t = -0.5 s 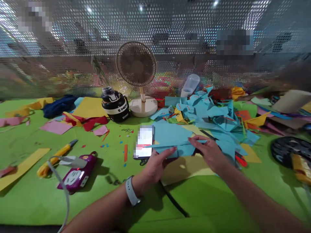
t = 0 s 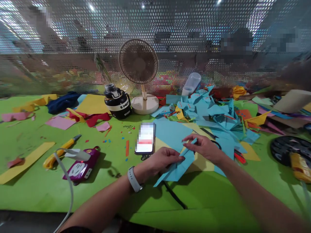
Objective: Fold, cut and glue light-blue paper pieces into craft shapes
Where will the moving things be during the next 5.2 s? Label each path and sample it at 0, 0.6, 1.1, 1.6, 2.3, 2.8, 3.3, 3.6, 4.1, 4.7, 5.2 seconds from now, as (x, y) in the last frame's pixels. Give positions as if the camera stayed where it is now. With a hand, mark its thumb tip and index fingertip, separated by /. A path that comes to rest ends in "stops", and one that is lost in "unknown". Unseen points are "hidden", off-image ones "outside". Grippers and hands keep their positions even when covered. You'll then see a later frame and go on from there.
folded light-blue paper piece: (179, 164) (173, 161) (176, 161) (183, 161) stops
left hand: (187, 158)/(182, 162) (179, 151)/(176, 155) (179, 151)/(178, 155) (183, 157)/(179, 160) (185, 158)/(175, 165) (184, 157)/(176, 164) (185, 160)/(182, 164) (185, 163)/(183, 168) (186, 159)/(181, 165) stops
right hand: (185, 144)/(184, 142) (185, 158)/(178, 157) (184, 155)/(180, 153) (183, 151)/(182, 153) (182, 152)/(183, 151) (183, 152)/(183, 146) (184, 150)/(183, 144) (185, 149)/(185, 143) (183, 151)/(182, 146) stops

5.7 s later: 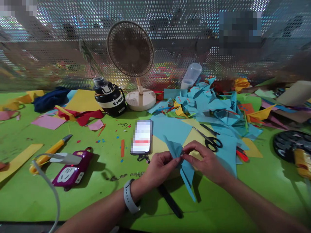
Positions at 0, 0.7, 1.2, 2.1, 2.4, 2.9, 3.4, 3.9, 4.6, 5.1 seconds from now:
folded light-blue paper piece: (182, 162) (183, 166) (183, 168) (180, 161) (180, 155) (180, 158) (181, 161) (180, 164) stops
left hand: (183, 159)/(180, 166) (183, 162)/(180, 170) (184, 163)/(184, 168) (180, 154)/(178, 159) (181, 156)/(176, 158) (180, 156)/(175, 161) (179, 157)/(176, 162) (182, 156)/(182, 166) stops
right hand: (183, 155)/(183, 151) (181, 156)/(184, 158) (181, 158)/(183, 157) (185, 151)/(188, 163) (182, 156)/(186, 160) (185, 157)/(181, 152) (188, 159)/(186, 158) (186, 160)/(184, 158) (183, 156)/(186, 165) (183, 156)/(183, 165)

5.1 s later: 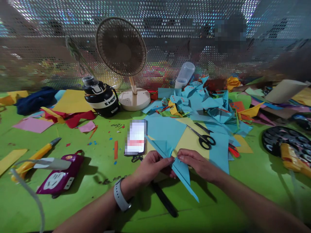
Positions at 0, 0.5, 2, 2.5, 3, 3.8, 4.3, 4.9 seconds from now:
folded light-blue paper piece: (175, 163) (175, 163) (173, 161) (168, 153) (172, 155) (170, 146) stops
left hand: (177, 159)/(177, 166) (177, 158)/(176, 165) (175, 155)/(172, 161) (169, 148)/(164, 156) (170, 151)/(167, 161) (172, 153)/(173, 156) (176, 158)/(176, 159) (176, 159)/(176, 158)
right hand: (177, 156)/(178, 164) (176, 159)/(180, 166) (176, 156)/(181, 165) (182, 168)/(168, 155) (177, 175)/(169, 172) (177, 160)/(179, 166) (176, 163)/(179, 168) (176, 163)/(179, 167)

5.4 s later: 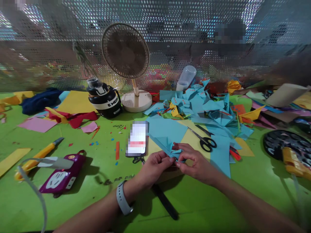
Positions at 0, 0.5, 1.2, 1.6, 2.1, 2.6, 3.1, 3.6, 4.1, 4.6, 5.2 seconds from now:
folded light-blue paper piece: (169, 148) (168, 147) (167, 146) (168, 145) (168, 146) (169, 147) (170, 145) (173, 146) (181, 171) (182, 184) (176, 163)
left hand: (177, 161)/(177, 161) (177, 157)/(177, 155) (173, 152)/(172, 144) (173, 153)/(171, 145) (172, 152)/(171, 143) (173, 153)/(172, 144) (175, 155)/(172, 147) (170, 149)/(169, 148) (177, 164)/(180, 163) (177, 163)/(176, 155) (178, 157)/(178, 160)
right hand: (177, 165)/(180, 169) (176, 162)/(179, 167) (174, 158)/(175, 161) (172, 158)/(170, 162) (173, 157)/(173, 164) (176, 153)/(176, 165) (175, 156)/(175, 163) (172, 172)/(182, 182) (185, 164)/(187, 168) (177, 175)/(184, 181) (175, 160)/(177, 164)

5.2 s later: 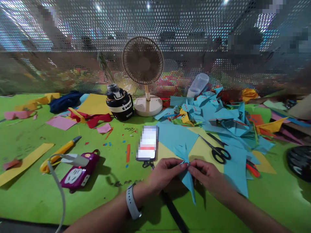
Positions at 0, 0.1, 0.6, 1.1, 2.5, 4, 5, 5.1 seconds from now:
folded light-blue paper piece: (187, 172) (187, 172) (186, 174) (181, 168) (178, 158) stops
left hand: (190, 167)/(190, 169) (190, 166)/(190, 167) (188, 165)/(187, 167) (183, 157)/(184, 161) (183, 160)/(184, 162) (185, 161)/(186, 162) stops
right hand: (186, 169)/(188, 173) (186, 169)/(188, 174) (184, 173)/(188, 176) (181, 180)/(191, 189) (186, 167)/(186, 172) (188, 164)/(194, 169) (186, 166)/(192, 170) (186, 166)/(191, 170)

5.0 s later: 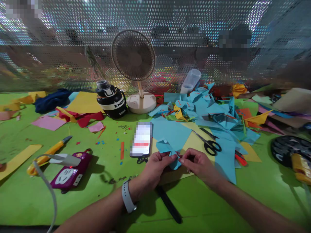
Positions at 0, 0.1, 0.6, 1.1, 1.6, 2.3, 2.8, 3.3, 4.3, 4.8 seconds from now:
folded light-blue paper piece: (171, 154) (171, 154) (171, 153) (170, 152) (169, 152) (170, 151) (170, 152) (170, 151) (173, 150) (181, 146)
left hand: (179, 156)/(179, 156) (179, 156)/(180, 155) (178, 156)/(179, 157) (178, 155)/(180, 153) (177, 155)/(178, 156) (178, 157)/(181, 156) (177, 156)/(180, 157) (178, 155)/(178, 156) (184, 163)/(181, 165) (180, 156)/(176, 160)
right hand: (179, 159)/(184, 162) (178, 159)/(184, 162) (179, 159)/(184, 163) (179, 157)/(184, 160) (175, 164)/(180, 170) (176, 165)/(179, 171) (175, 165)/(180, 174) (175, 166)/(178, 172) (181, 157)/(185, 165) (185, 154)/(190, 165)

